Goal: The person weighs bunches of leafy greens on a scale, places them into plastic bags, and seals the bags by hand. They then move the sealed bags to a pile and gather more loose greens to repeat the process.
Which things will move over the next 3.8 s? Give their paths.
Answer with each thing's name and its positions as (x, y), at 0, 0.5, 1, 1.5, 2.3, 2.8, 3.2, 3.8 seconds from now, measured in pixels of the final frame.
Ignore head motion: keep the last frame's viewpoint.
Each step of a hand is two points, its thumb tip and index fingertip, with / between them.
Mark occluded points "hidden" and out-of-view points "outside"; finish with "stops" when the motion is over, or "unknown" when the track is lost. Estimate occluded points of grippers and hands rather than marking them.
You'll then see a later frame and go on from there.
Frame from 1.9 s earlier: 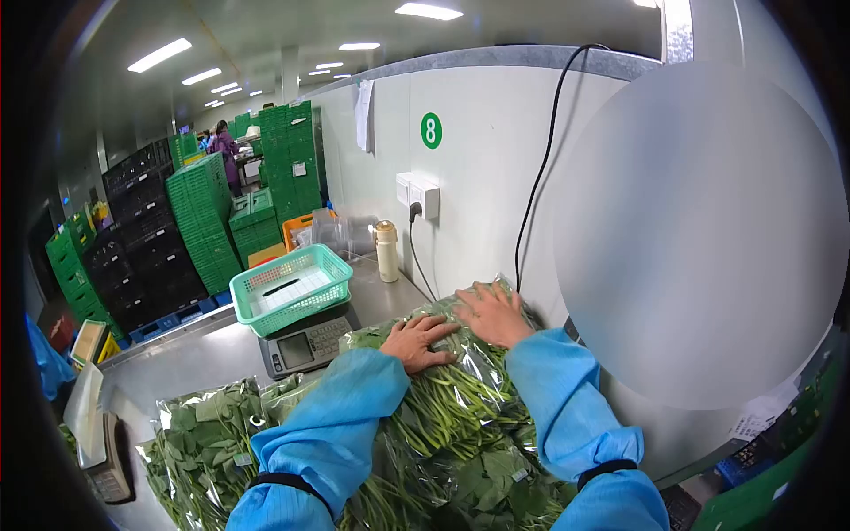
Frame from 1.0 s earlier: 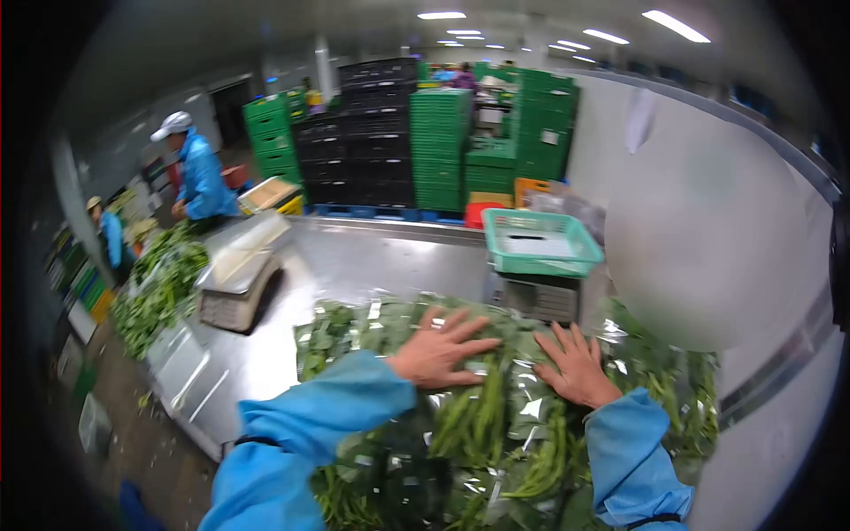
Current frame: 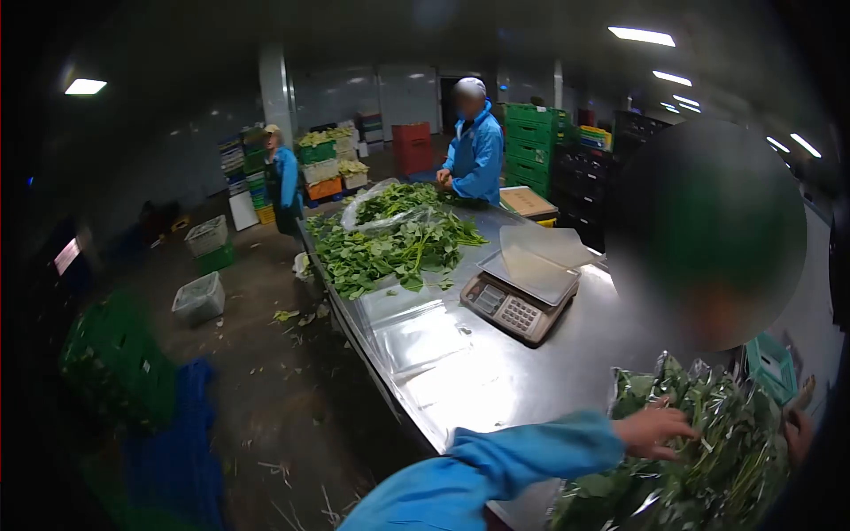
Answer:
left hand: (666, 460)/(688, 433) (315, 378)/(319, 370) (305, 332)/(307, 330) (347, 257)/(351, 256) (409, 251)/(409, 256) (408, 237)/(408, 242) (397, 240)/(403, 243) (393, 241)/(398, 248)
right hand: (787, 433)/(793, 416) (484, 360)/(492, 356) (434, 289)/(434, 294) (418, 250)/(426, 254) (418, 247)/(420, 255) (409, 230)/(413, 234) stops

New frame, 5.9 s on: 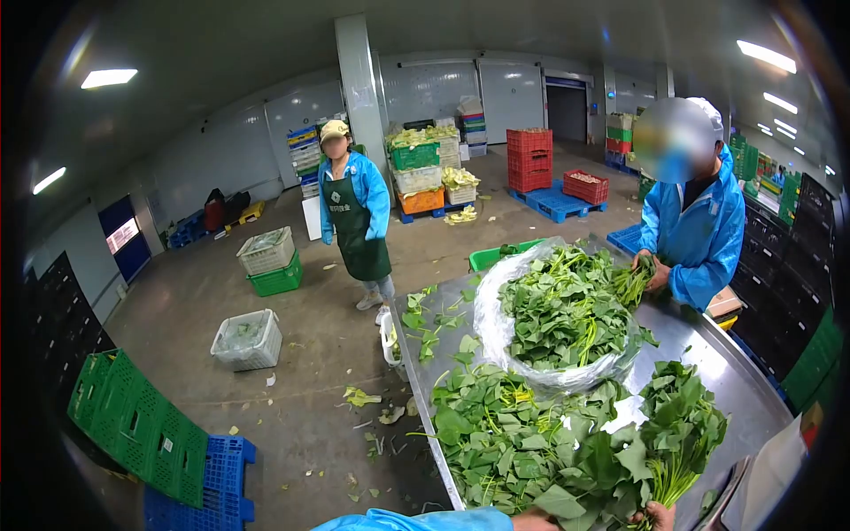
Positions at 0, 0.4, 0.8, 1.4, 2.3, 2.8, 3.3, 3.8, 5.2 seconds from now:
large bunch of leafy greens: (637, 471) (633, 479) (643, 481) hidden hidden (757, 502) hidden hidden hidden
left hand: (548, 519)/(553, 513) (591, 506)/(597, 507) (601, 523)/(610, 523) (703, 528)/(700, 524) (754, 463)/(753, 462) (703, 472)/(702, 464) (616, 442)/(615, 443) (589, 437)/(592, 425) unknown
right hand: (648, 504)/(647, 499) (617, 519)/(619, 513) (641, 521)/(645, 508) unknown

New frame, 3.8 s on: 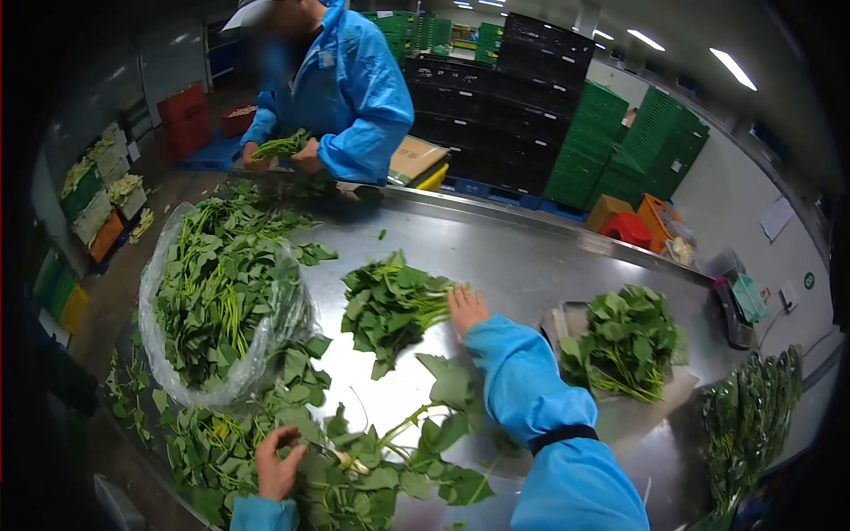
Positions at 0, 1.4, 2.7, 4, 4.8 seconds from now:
small bunch of leafy greens: (396, 305) (696, 293) hidden hidden hidden
small leafy sprig: hidden hidden (640, 395) (675, 411) (695, 437)
left hand: (302, 451)/(293, 434) (638, 387)/(630, 368) (632, 376)/(652, 362) stops
right hand: (457, 323)/(450, 291) (680, 364)/(688, 353) (646, 398)/(637, 397) (689, 407)/(689, 398) (704, 439)/(702, 440)

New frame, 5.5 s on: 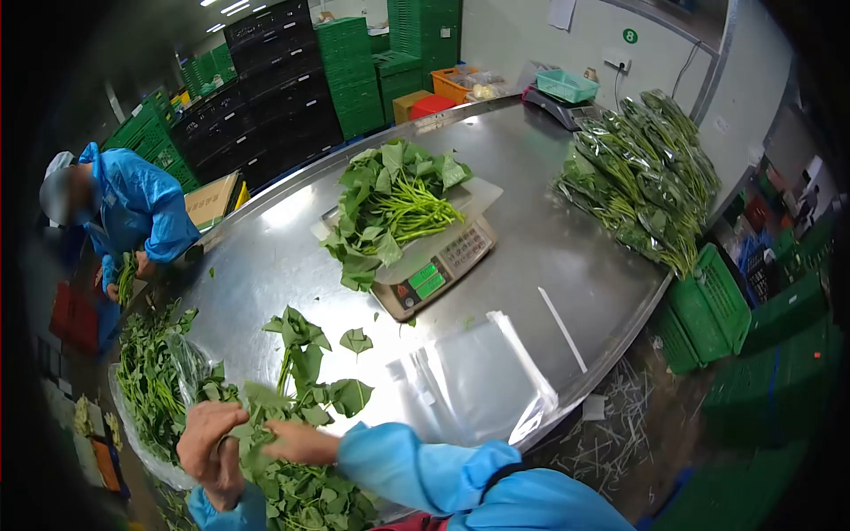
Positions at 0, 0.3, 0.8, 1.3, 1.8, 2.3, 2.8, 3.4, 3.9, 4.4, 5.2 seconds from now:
large bunch of leafy greens: (396, 206) (396, 206) (396, 206) (396, 206) (396, 206) (396, 206) (393, 202) (393, 200) (395, 201) (393, 203) (561, 268)
translucent plastic wrapping sheet: (414, 232) (414, 232) (414, 232) (414, 232) (414, 232) (414, 232) (420, 224) (423, 227) (425, 225) (422, 230) (547, 317)
left hand: (234, 432)/(236, 415) (215, 461)/(213, 445) (413, 406)/(398, 378) (459, 382)/(432, 347) (447, 336)/(428, 313) (380, 298)/(386, 306) (375, 269)/(378, 278) (365, 288)/(373, 307) (370, 271)/(379, 284) (382, 274)/(387, 279) (494, 303)/(496, 288)
right hand: (270, 438)/(268, 416) (337, 426)/(339, 424) (577, 292)/(573, 292) (523, 348)/(523, 333) (503, 204)/(502, 198) (503, 178)/(505, 185) (484, 175)/(485, 184) (493, 168)/(497, 179) (482, 172)/(488, 183) (477, 185)/(481, 190) (585, 343)/(578, 343)

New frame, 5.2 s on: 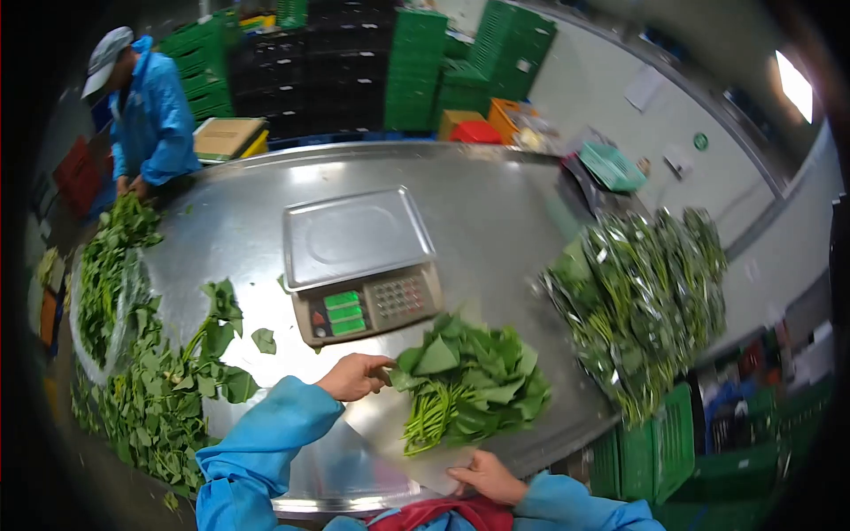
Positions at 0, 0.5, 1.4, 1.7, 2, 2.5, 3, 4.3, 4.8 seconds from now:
large bunch of leafy greens: (467, 385) (471, 419) (494, 442) (495, 462) (512, 453) (516, 425) (464, 461) (555, 396) (548, 456)
translucent plastic wrapping sheet: (432, 422) (439, 435) (448, 442) (463, 467) (485, 453) (494, 420) (441, 462) (549, 389) (537, 444)
clear plastic bag: hidden hidden hidden hidden hidden (361, 449) (369, 441) (534, 337) (520, 414)
left hand: (381, 383)/(394, 368) (400, 393)/(403, 381) (472, 489)/(470, 466) (464, 489)/(458, 485) (480, 429)/(472, 423) (394, 456)/(388, 453) (412, 462)/(408, 461) (403, 457)/(373, 438) (522, 465)/(517, 455)
right hand: (452, 469)/(449, 463) (435, 420)/(424, 408) (496, 430)/(461, 399) (512, 454)/(481, 425) (516, 456)/(498, 430) (530, 415)/(501, 408) (452, 456)/(423, 408) (574, 390)/(562, 355) (564, 439)/(571, 426)

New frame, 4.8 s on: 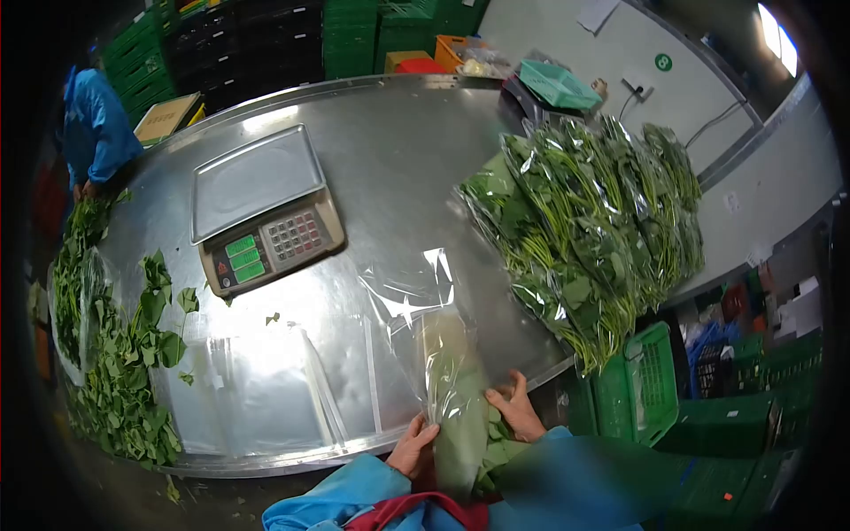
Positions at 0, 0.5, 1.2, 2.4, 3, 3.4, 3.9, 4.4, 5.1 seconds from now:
large bunch of leafy greens: (462, 412) (449, 401) (487, 314) (459, 323) (473, 342) (484, 356) (438, 290) (433, 338) (449, 371)
translucent plastic wrapping sheet: (454, 396) (422, 380) (422, 295) (489, 254) (549, 46) (415, 100) (410, 144) stops
clear plastic bag: (432, 358) (442, 380) (492, 323) (452, 326) (446, 379) (474, 361) (457, 309) (439, 347) (460, 384)
left hand: (431, 421)/(433, 408) (438, 449)/(416, 428) (388, 310)/(391, 333) (423, 314)/(424, 334) (399, 304)/(400, 326) (436, 337)/(435, 360) (509, 404)/(497, 411) (425, 418)/(415, 413) (442, 459)/(437, 456)
right hand: (488, 390)/(504, 374) (499, 427)/(498, 422) (543, 244)/(538, 236) (468, 330)/(482, 335) unknown

